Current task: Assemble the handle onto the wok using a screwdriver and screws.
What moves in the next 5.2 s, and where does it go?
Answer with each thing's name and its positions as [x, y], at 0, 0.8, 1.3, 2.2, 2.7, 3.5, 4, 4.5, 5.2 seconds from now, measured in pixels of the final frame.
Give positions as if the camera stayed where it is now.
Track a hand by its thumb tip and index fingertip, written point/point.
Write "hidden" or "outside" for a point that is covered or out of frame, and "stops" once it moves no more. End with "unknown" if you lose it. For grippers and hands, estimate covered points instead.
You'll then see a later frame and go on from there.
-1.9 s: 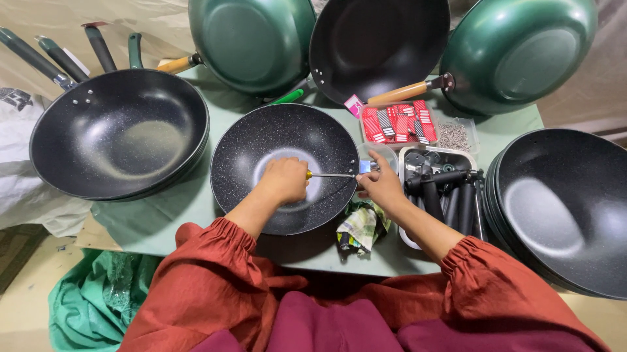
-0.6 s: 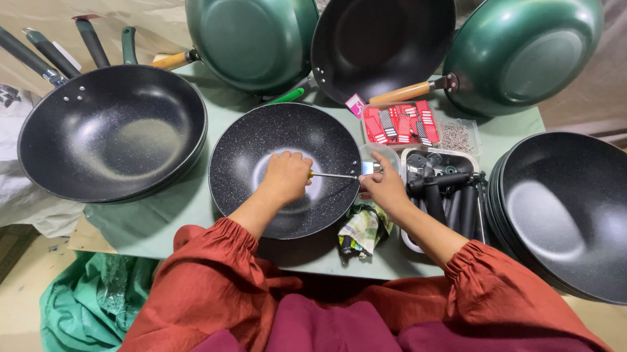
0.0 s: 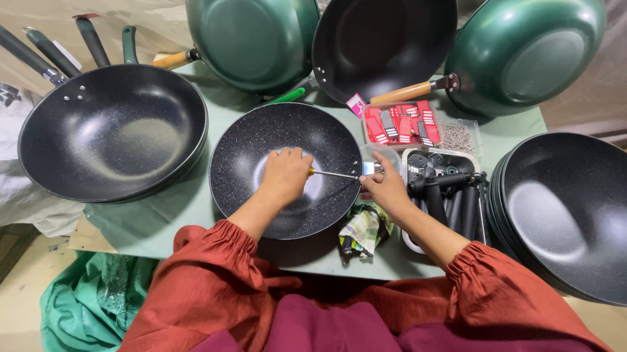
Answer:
yellow-handled screwdriver: [317, 172] [316, 174] [316, 175] [315, 174] [317, 170] [315, 166] [376, 225] [381, 249] [401, 245]
left hand: [304, 177]/[304, 163] [306, 183]/[304, 169] [307, 180]/[303, 166] [307, 180]/[302, 169] [306, 173]/[304, 162] [308, 177]/[300, 167] [384, 231]/[374, 224] [391, 251]/[378, 259] [394, 237]/[396, 228]
right hand: [362, 180]/[374, 157] [361, 180]/[373, 157] [361, 181]/[373, 158] [361, 181]/[373, 157] [360, 181]/[373, 156] [382, 171]/[386, 153] [397, 213]/[392, 189] [388, 235]/[384, 230] [436, 197]/[439, 191]

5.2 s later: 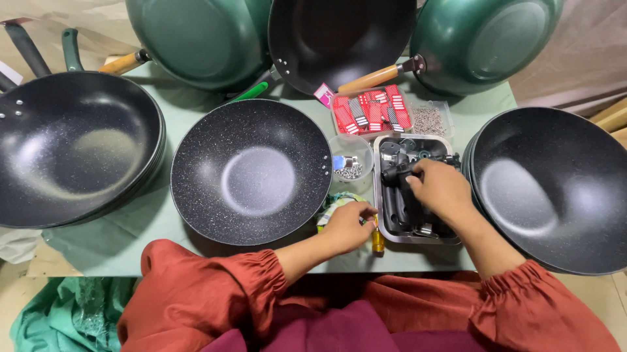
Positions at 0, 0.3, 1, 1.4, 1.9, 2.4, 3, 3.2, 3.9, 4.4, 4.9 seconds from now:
black handle grip with metal collar: [409, 198] [410, 187] [396, 161] [397, 158] [395, 164] [391, 166] [383, 169] stops
left hand: [373, 222]/[375, 213] [349, 178]/[347, 159] [356, 175]/[355, 159] [356, 175]/[354, 160] [356, 176]/[354, 161] [356, 176]/[354, 161] [349, 179]/[348, 164] [349, 178]/[347, 165] [345, 181]/[348, 161] [344, 185]/[345, 163] [347, 178]/[347, 163]
right hand: [412, 178]/[414, 172] [403, 192]/[417, 178] [387, 167]/[383, 148] [396, 168]/[391, 148] [393, 175]/[385, 159] [389, 176]/[379, 161] [385, 178]/[381, 164] [386, 180]/[381, 164] [382, 180]/[377, 167] [378, 184]/[374, 168] [385, 179]/[380, 165]

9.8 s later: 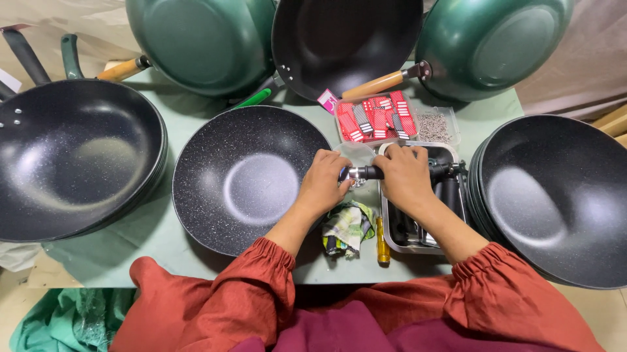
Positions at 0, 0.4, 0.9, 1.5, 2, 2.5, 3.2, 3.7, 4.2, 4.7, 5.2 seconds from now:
black handle grip with metal collar: [381, 172] [379, 173] [380, 174] [382, 172] [381, 172] [383, 166] [397, 166] stops
dark green handle end cap: hidden hidden hidden hidden hidden hidden hidden [427, 179] [445, 152] [415, 173] [385, 179]
long metal eye bolt: hidden hidden hidden hidden hidden hidden hidden hidden [437, 164] [394, 187] [396, 171]
left hand: [351, 183]/[349, 166] [350, 183]/[349, 167] [351, 184]/[350, 167] [352, 181]/[351, 165] [353, 183]/[352, 164] [355, 178]/[353, 161] [360, 180]/[354, 161] [363, 187]/[361, 157] [365, 214]/[369, 200] [360, 213]/[368, 214] [351, 200]/[359, 199]
right hand: [386, 181]/[380, 168] [379, 180]/[373, 169] [386, 181]/[379, 169] [373, 184]/[372, 168] [371, 183]/[369, 167] [395, 153]/[396, 143] [420, 197]/[430, 182] [422, 199]/[428, 192] [431, 169]/[433, 158] [393, 186]/[402, 166] [400, 177]/[405, 151]

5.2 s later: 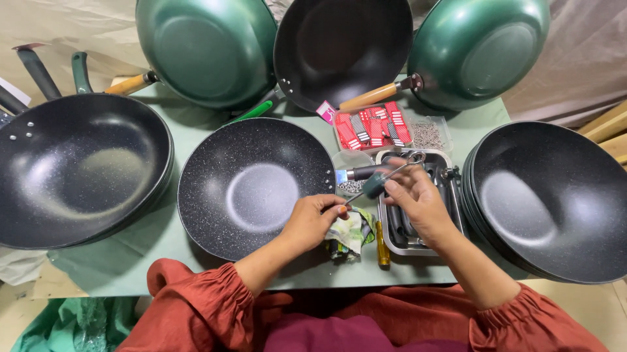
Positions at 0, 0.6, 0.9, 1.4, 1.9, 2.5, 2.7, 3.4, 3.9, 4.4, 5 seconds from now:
dark green handle end cap: [374, 186] [345, 188] [358, 199] [369, 178] [332, 177] [307, 156] [295, 159] [329, 195] [329, 194] [318, 173] [317, 174]
long metal eye bolt: [384, 178] [360, 190] [351, 190] [362, 177] [358, 181] [347, 180] [352, 174] [384, 165] [383, 167] [351, 177] [352, 183]
left hand: [342, 207]/[350, 206] [333, 187]/[333, 182] [333, 182]/[337, 170] [314, 179]/[318, 175] [322, 180]/[317, 165] [305, 160]/[282, 127] [286, 152]/[294, 126] [323, 189]/[330, 173] [321, 188]/[330, 173] [306, 168]/[319, 144] [322, 181]/[328, 147]
right hand: [387, 183]/[392, 159] [393, 198]/[377, 197] [370, 211]/[361, 206] [393, 177]/[392, 169] [390, 186]/[383, 179] [379, 197]/[369, 194] [379, 193]/[372, 189] [421, 157]/[425, 150] [417, 161]/[422, 151] [372, 195]/[367, 188] [367, 195]/[360, 191]

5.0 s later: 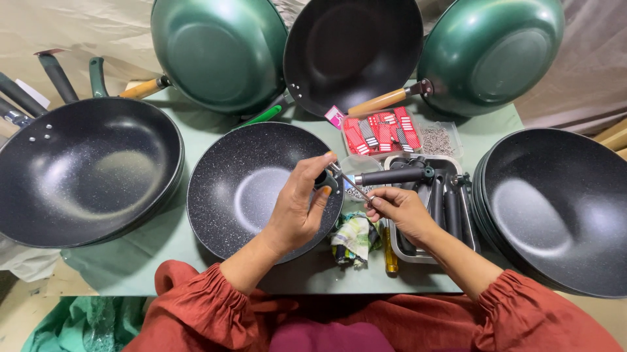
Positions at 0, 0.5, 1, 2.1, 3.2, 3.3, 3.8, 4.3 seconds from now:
dark green handle end cap: [321, 178] [307, 168] [296, 160] [347, 196] [419, 163] [453, 155] [491, 165] [498, 171]
long metal eye bolt: [357, 188] [355, 185] [349, 181] [329, 183] [391, 163] [431, 154] [466, 165] [470, 172]
left hand: [326, 184]/[332, 151] [335, 194]/[351, 171] [286, 156]/[292, 142] [335, 189]/[336, 177] [376, 173]/[371, 157] [368, 182]/[365, 161] [352, 188]/[351, 175] [352, 186]/[349, 176]
right hand: [372, 200]/[365, 195] [373, 198]/[367, 193] [379, 197]/[373, 191] [362, 205]/[358, 194] [436, 155]/[436, 149] [471, 148]/[477, 141] [505, 159]/[508, 152] [516, 164]/[519, 157]

